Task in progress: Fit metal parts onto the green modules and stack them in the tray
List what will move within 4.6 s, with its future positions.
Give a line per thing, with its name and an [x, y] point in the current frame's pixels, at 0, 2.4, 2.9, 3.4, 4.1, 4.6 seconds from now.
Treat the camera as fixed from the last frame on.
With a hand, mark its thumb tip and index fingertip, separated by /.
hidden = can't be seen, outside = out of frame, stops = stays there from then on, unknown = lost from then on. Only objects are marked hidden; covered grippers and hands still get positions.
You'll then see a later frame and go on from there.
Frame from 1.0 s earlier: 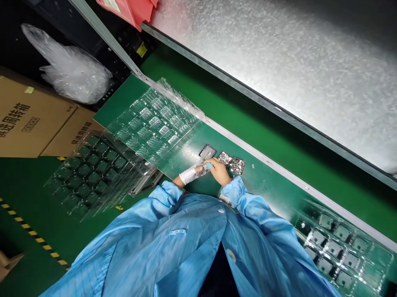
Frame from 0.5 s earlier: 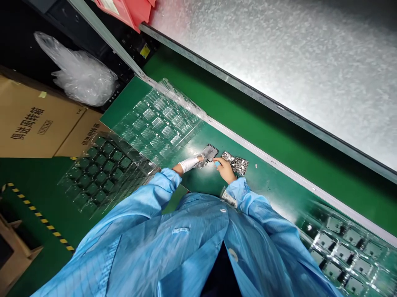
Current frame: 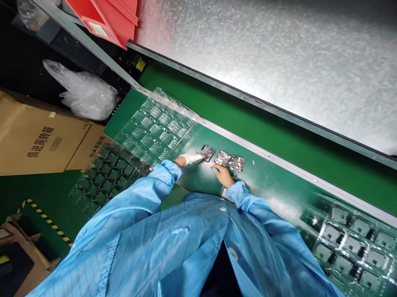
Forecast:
clear plastic parts bag with white label: hidden [203, 153] [203, 152] [193, 154] [191, 156] [216, 164]
right hand: [214, 170]/[209, 168] [206, 153]/[206, 153] [210, 155]/[208, 149] [209, 161]/[205, 156] [210, 158]/[206, 158] [244, 173]/[238, 168]

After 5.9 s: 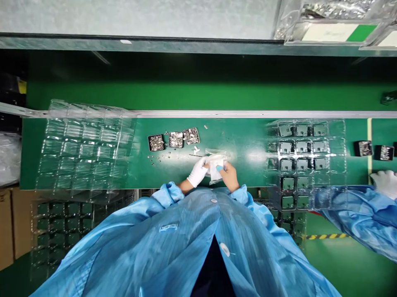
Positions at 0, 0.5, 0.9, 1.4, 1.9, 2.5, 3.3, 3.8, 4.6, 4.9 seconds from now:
clear plastic parts bag with white label: [214, 163] [234, 191] [224, 182] [212, 170] [193, 158] [198, 174] [191, 171] [191, 170] [188, 166] [188, 169]
small clear bag with white label: [218, 169] [236, 188] [248, 201] [234, 177] [235, 161] stops
left hand: [213, 163]/[213, 157] [226, 193]/[228, 185] [231, 202]/[235, 191] [203, 176]/[206, 172] [187, 169]/[190, 160] [187, 176]/[190, 170] [185, 176]/[190, 167] [185, 173]/[188, 170] [182, 167]/[182, 170] [184, 167]/[186, 169]
right hand: [218, 168]/[218, 167] [238, 186]/[237, 185] [248, 205]/[249, 199] [234, 179]/[233, 174] [210, 168]/[207, 159] [206, 178]/[207, 165] [194, 174]/[190, 171] [189, 173]/[189, 168] [194, 172]/[190, 167] [189, 176]/[187, 170]

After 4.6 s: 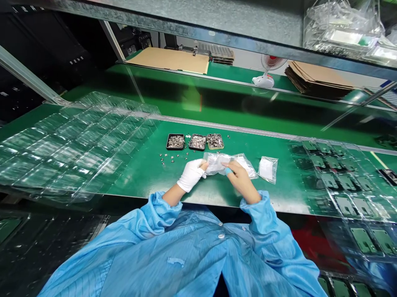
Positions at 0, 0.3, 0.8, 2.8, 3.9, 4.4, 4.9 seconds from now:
clear plastic parts bag with white label: [217, 163] [216, 167] [215, 165] [197, 143] hidden [218, 158] [240, 164]
small clear bag with white label: [246, 167] [246, 167] [246, 167] [240, 164] [241, 168] [270, 170] [288, 184]
small clear bag with white label: [268, 169] [268, 169] [268, 169] [268, 169] [268, 169] [273, 171] [294, 183]
left hand: [209, 164]/[206, 171] [211, 165]/[210, 172] [208, 161]/[210, 169] [187, 145]/[191, 141] unknown
right hand: [225, 169]/[219, 166] [222, 169]/[217, 166] [218, 173]/[212, 166] [232, 175]/[242, 160] [242, 177]/[239, 173] [271, 172]/[274, 168] [283, 177]/[280, 177]

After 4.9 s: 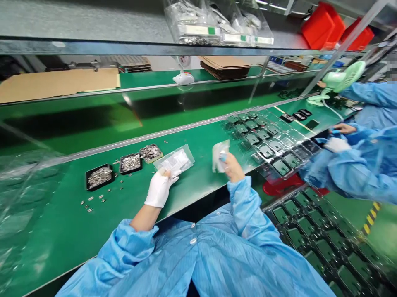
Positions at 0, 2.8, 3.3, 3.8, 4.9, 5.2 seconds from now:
left hand: [171, 169]/[170, 165] [131, 239]/[139, 218] [134, 225]/[144, 218] [115, 203]/[102, 190] [112, 183]/[110, 174] [122, 197]/[117, 180]

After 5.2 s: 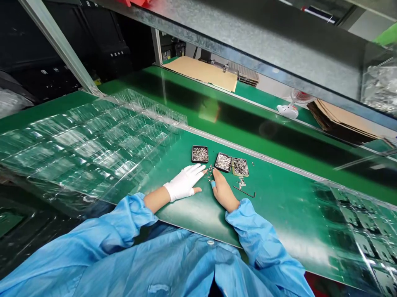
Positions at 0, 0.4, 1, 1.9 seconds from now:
left hand: [201, 186]/[206, 171] [199, 171]/[202, 163] [211, 162]/[214, 148] [188, 163]/[186, 150]
right hand: [213, 183]/[210, 170] [203, 178]/[207, 164] [242, 178]/[245, 158] [261, 178]/[259, 168]

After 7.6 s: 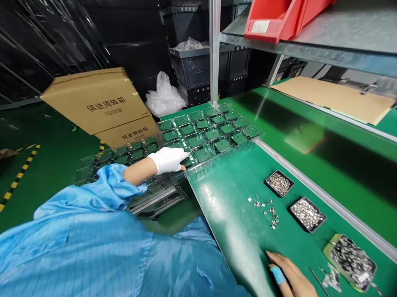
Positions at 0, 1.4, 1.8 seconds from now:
square green module: [186, 161] [254, 242] [253, 239]
left hand: [183, 166]/[184, 159] [248, 226]/[255, 230] [250, 206]/[250, 210]

